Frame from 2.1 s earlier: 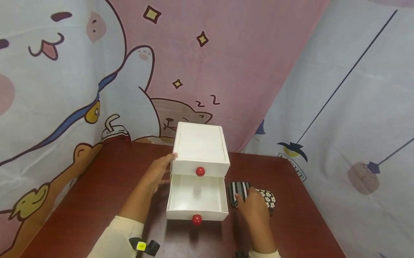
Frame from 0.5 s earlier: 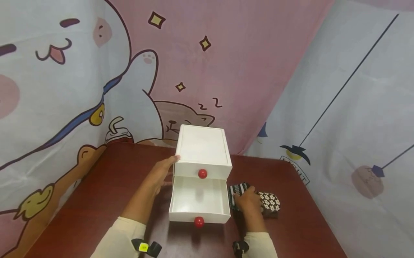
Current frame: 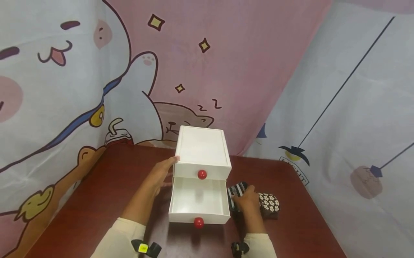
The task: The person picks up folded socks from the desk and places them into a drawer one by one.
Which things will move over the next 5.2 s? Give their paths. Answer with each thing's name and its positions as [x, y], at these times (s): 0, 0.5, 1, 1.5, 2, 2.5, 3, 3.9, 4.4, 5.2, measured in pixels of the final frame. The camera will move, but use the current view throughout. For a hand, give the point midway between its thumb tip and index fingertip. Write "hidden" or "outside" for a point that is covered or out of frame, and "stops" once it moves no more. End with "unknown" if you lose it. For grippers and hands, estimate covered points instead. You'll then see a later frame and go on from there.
black-and-white striped folded socks: [237, 192] [236, 191] [238, 189] [247, 182] [249, 178] [227, 186] [210, 193] [198, 198] [200, 199] [199, 190]
right hand: [245, 194] [244, 195] [247, 190] [260, 180] [262, 177] [240, 186] [222, 193] [210, 199] [212, 199] [201, 227]

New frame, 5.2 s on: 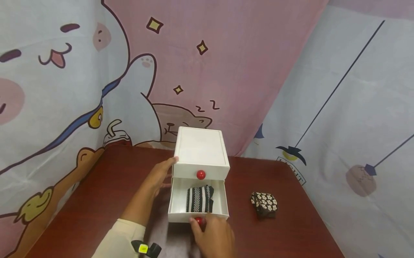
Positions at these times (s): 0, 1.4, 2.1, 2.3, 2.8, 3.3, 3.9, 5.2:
white drawer with red knob: [198, 204] [198, 198] [198, 190] [198, 189] [198, 187] stops
right hand: [200, 226] [202, 211] [201, 198] [202, 196] [201, 192] [201, 191] [200, 195] [199, 201]

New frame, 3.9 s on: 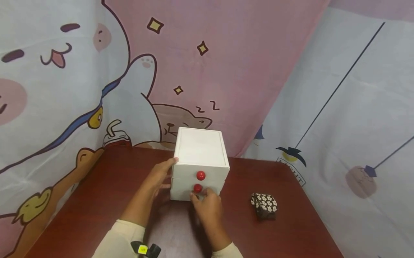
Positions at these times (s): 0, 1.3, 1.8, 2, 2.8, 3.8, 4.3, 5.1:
white drawer with red knob: [195, 196] [195, 196] [194, 200] [194, 202] [194, 207] [194, 213] stops
right hand: [200, 196] [199, 202] [196, 206] [196, 211] [195, 223] [200, 238] [219, 228] [254, 200]

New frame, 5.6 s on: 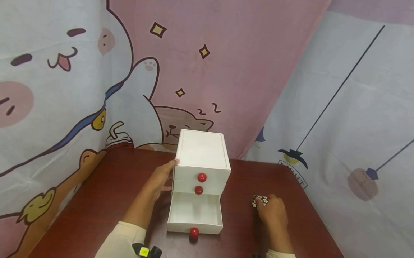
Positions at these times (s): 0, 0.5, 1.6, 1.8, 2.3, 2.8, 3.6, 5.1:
dark floral folded socks: [261, 202] [260, 203] [259, 205] [261, 203] [256, 197] [242, 199] [213, 205] [193, 209]
right hand: [268, 198] [277, 198] [269, 200] [270, 197] [266, 190] [249, 192] [224, 195] [205, 203]

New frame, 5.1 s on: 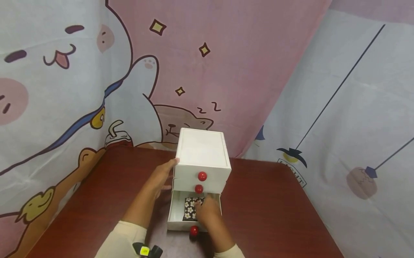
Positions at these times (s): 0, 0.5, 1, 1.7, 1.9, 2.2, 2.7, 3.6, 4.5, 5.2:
white drawer with red knob: [194, 214] [194, 214] [194, 214] [195, 215] [195, 215] [195, 213] [195, 210] [195, 201] [195, 197] [194, 197]
right hand: [205, 202] [206, 201] [203, 212] [196, 234] [197, 236] [197, 233] [198, 226] [198, 210] [199, 204] [199, 203]

